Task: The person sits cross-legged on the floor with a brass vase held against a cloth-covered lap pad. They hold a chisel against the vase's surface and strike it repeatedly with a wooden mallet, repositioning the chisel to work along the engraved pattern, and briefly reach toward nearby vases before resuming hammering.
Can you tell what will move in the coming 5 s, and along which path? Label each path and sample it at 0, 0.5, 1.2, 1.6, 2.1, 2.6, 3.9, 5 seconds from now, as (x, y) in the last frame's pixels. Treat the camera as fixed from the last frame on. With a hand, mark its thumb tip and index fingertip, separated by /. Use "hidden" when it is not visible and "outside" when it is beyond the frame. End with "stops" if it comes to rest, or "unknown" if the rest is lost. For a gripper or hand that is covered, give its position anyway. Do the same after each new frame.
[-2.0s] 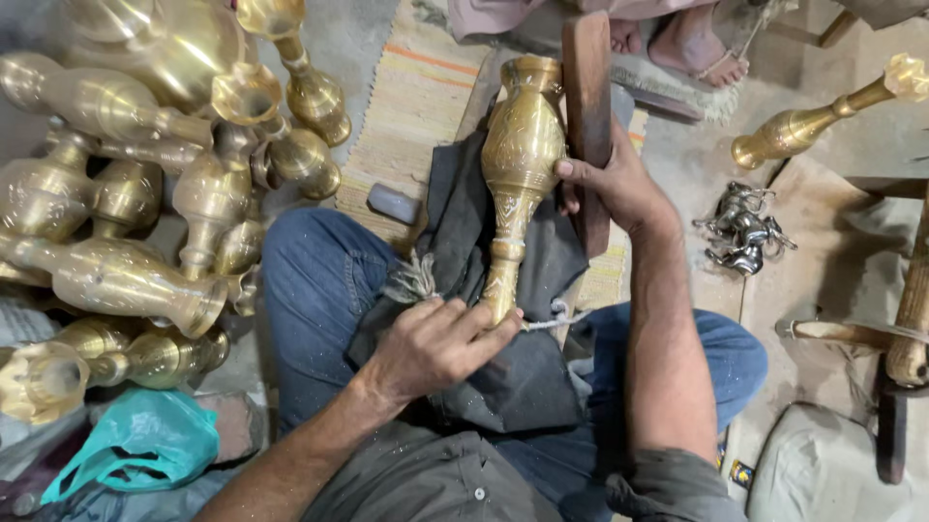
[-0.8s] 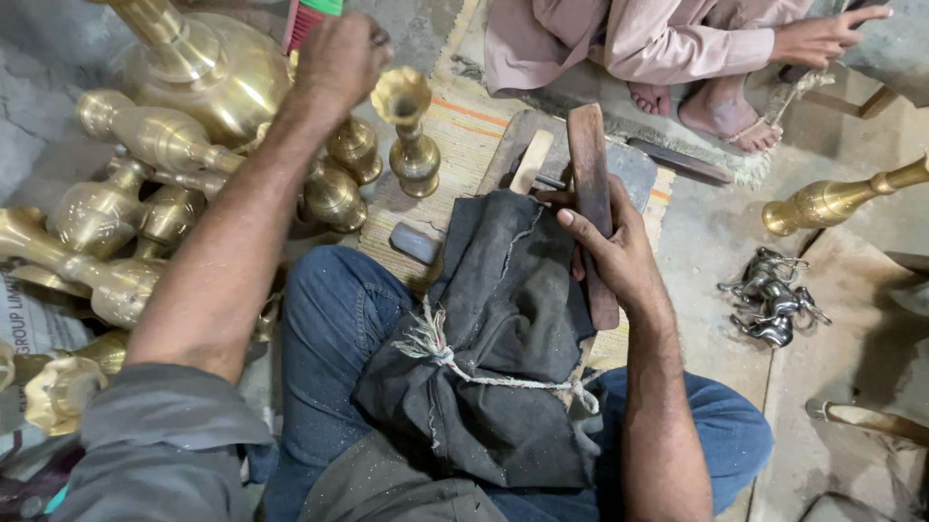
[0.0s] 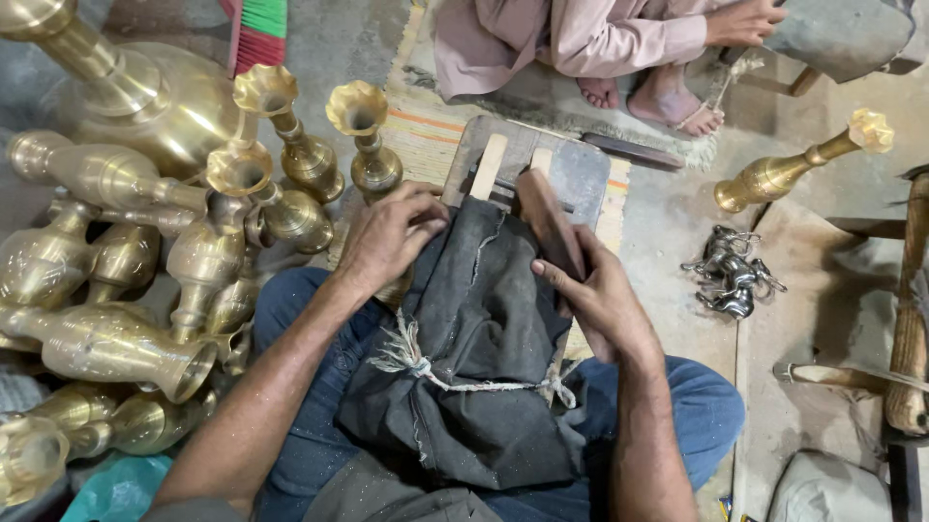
engraved brass vase: (302, 152) (302, 152) (302, 152) (302, 152) (302, 152) (302, 152) (516, 199) (503, 231)
wooden block mallet: (562, 254) (655, 190) (577, 264) (570, 235) (584, 277) (518, 355) (487, 450) (569, 331)
dark grey cloth: (476, 341) (501, 302) (517, 287) (511, 284) (536, 286) (531, 277) (416, 335) (416, 335)
knotted grey rope: (472, 387) (472, 387) (520, 237) (512, 237) (538, 269) (538, 269) (499, 408) (475, 350)
left hand: (444, 227)/(444, 211) (437, 164)/(428, 154) (468, 245)/(469, 224) (544, 367)/(541, 339) (495, 321)/(475, 267) (481, 326)/(476, 269) (487, 307)/(473, 272) (451, 350)/(465, 316)
right hand: (539, 273)/(559, 238) (618, 232)/(652, 206) (559, 283)/(590, 261) (552, 266)/(563, 233) (572, 295)/(591, 261) (521, 385)/(504, 329) (482, 468)/(469, 417) (518, 348)/(537, 311)

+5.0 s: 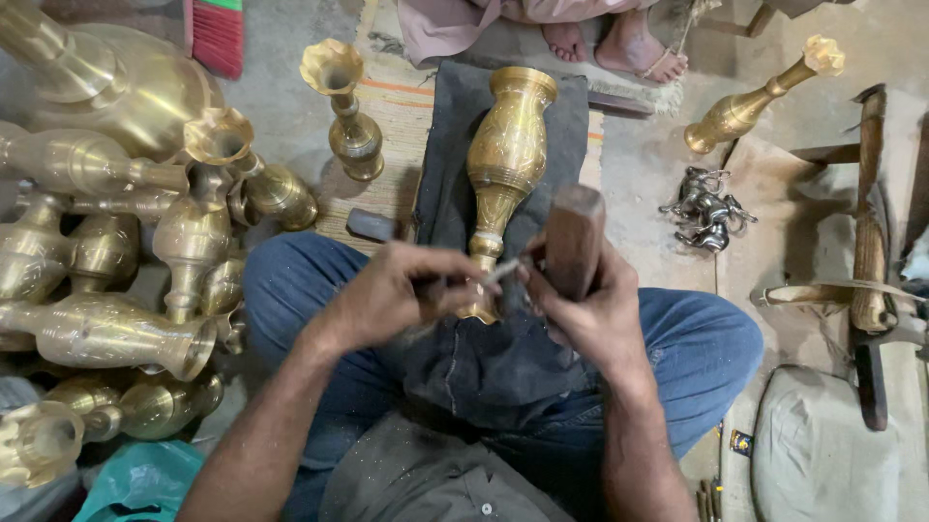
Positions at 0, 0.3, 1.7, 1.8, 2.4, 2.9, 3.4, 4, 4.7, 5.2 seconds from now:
engraved brass vase: (502, 177) (502, 177) (502, 177) (448, 178) (435, 175) (365, 160) stops
wooden block mallet: (572, 261) (566, 234) (500, 392) (445, 396) (477, 423) (525, 435) (579, 294) (569, 260) (554, 279) (565, 275)
small dark metal chisel: hidden hidden (326, 262) (317, 256) (338, 284) (352, 274) (445, 296) (454, 306) stops
knotted grey rope: (501, 271) (484, 211) (329, 257) stops
left hand: (473, 283)/(480, 254) (436, 198)/(441, 182) (355, 279)/(344, 231) (344, 276)/(333, 226) (360, 307)/(361, 256) (364, 293)/(364, 259) (445, 340)/(447, 277) (445, 360)/(447, 291) (438, 361)/(441, 290) (442, 366)/(441, 300)
right hand: (528, 281)/(541, 248) (538, 254)/(550, 207) (485, 385)/(483, 328) (451, 398)/(426, 330) (478, 418)/(443, 355) (489, 440)/(494, 376) (535, 322)/(580, 294) (558, 298)/(580, 255) (547, 306)/(570, 264) (558, 298)/(597, 276)

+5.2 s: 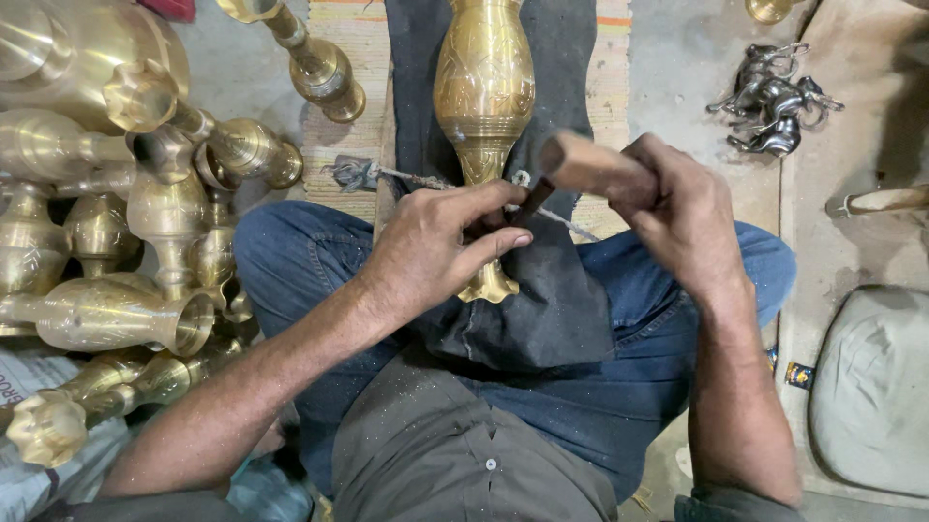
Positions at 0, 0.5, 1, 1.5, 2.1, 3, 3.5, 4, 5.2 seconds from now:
wooden block mallet: (613, 174) (618, 167) (605, 177) (619, 165) (603, 166) (648, 117) (597, 165) (606, 170) (600, 151)
small dark metal chisel: (530, 204) (527, 205) (524, 205) (524, 201) (515, 203) (509, 205) (506, 203) (503, 205) (495, 200)
left hand: (527, 243)/(520, 201) (526, 243)/(521, 199) (525, 241)/(520, 195) (524, 240)/(521, 193) (511, 242)/(510, 199) (505, 242)/(510, 199) (504, 238)/(506, 193) (501, 240)/(508, 197) (493, 241)/(495, 197)
right hand: (608, 193)/(639, 172) (608, 199)/(636, 171) (615, 192)/(631, 166) (619, 189)/(640, 165) (608, 180)/(633, 149) (610, 182)/(634, 154) (605, 169)/(634, 141) (612, 181)/(630, 147) (611, 160)/(637, 133)

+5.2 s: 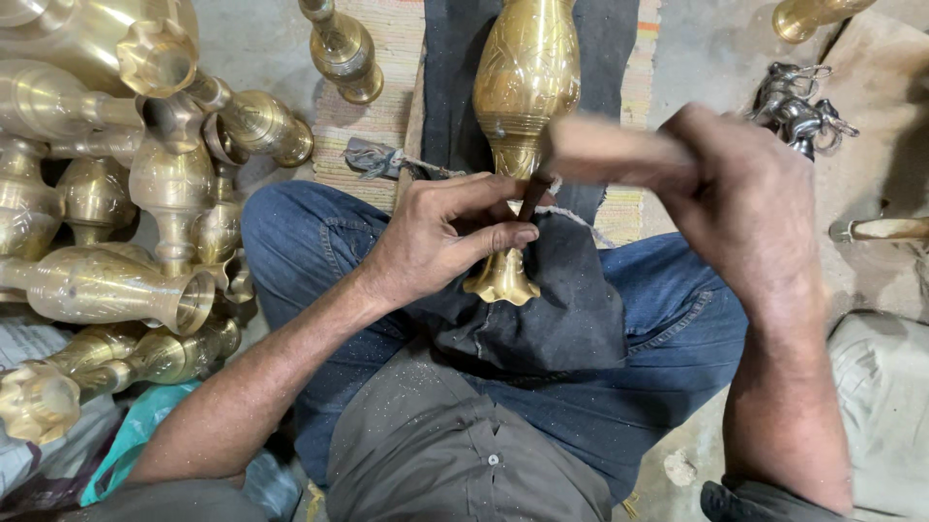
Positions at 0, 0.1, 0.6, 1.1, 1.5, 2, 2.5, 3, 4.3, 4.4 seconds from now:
engraved brass vase: (524, 107) (524, 107) (524, 107) (524, 107) (524, 107) (524, 107) (524, 107) (513, 110) (490, 102) (490, 102)
wooden block mallet: (643, 160) (692, 107) (625, 157) (621, 156) (644, 121) (636, 84) (540, 288) (513, 322) (617, 146) (612, 152)
small dark metal chisel: (531, 200) (528, 200) (524, 203) (516, 200) (510, 196) (503, 196) (381, 179) (422, 197) (489, 201) (494, 210)
left hand: (526, 241)/(531, 197) (525, 237)/(529, 188) (526, 237)/(533, 194) (519, 234)/(521, 195) (511, 233)/(520, 189) (504, 236)/(515, 192) (412, 196)/(406, 168) (443, 225)/(434, 187) (497, 239)/(485, 192) (499, 239)/(487, 197)
right hand: (652, 170)/(683, 145) (647, 175)/(669, 153) (636, 171)/(668, 143) (633, 169)/(661, 138) (630, 164)/(654, 126) (628, 155)/(646, 122) (560, 300)/(567, 239) (532, 328)/(524, 292) (624, 180)/(640, 126) (633, 174)/(648, 126)

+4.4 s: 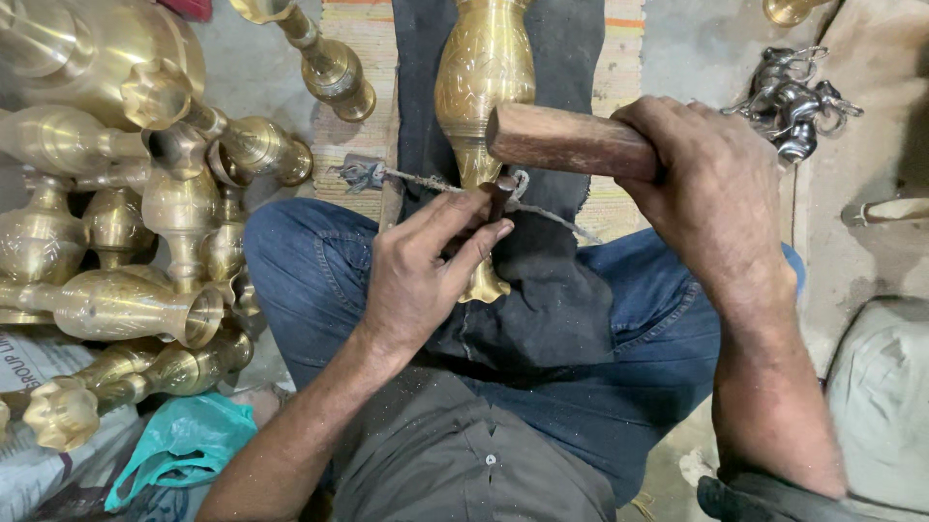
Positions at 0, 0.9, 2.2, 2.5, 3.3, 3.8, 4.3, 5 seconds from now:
wooden block mallet: (598, 148) (615, 125) (615, 121) (593, 168) (616, 123) (588, 164) stops
right hand: (620, 166)/(627, 123) (609, 171)/(635, 135) (598, 170)/(635, 139) (619, 187)/(635, 155) (620, 161)/(648, 127) (608, 182)/(620, 146) (601, 179)/(612, 143) (603, 168)/(609, 136)

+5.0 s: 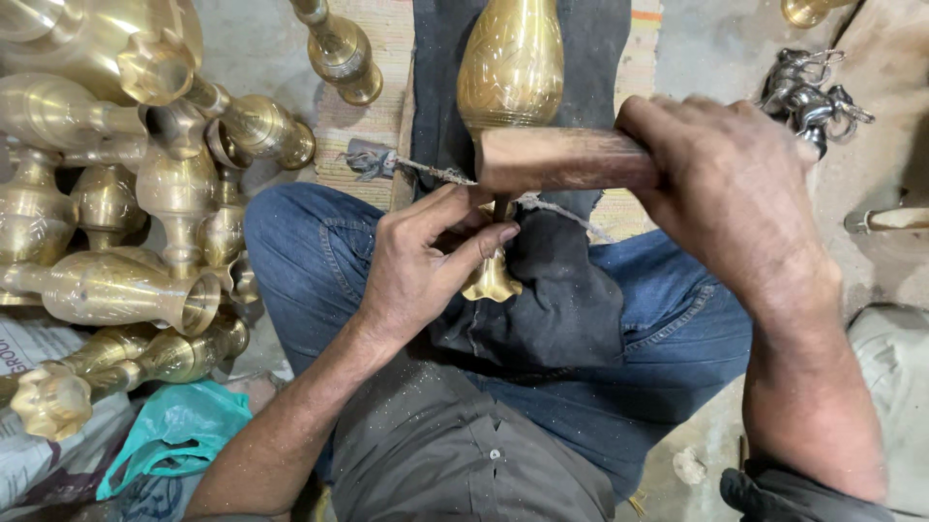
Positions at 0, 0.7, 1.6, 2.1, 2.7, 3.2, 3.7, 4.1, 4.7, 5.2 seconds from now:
wooden block mallet: (602, 160) (603, 144) (616, 118) (591, 155) (618, 112) (602, 119) (588, 150) (588, 153) (612, 152) (670, 135)
small dark metal chisel: (501, 207) (500, 202) (499, 195) (501, 203) (493, 194) (490, 195) (489, 202) (483, 205) (507, 203) (520, 208)
right hand: (624, 169)/(635, 136) (603, 159)/(624, 120) (611, 147)/(637, 110) (616, 170)/(622, 130) (623, 148)/(646, 107) (612, 160)/(628, 115) (606, 160)/(616, 119) (606, 162)/(619, 132) (622, 168)/(642, 134) (619, 173)/(656, 157)

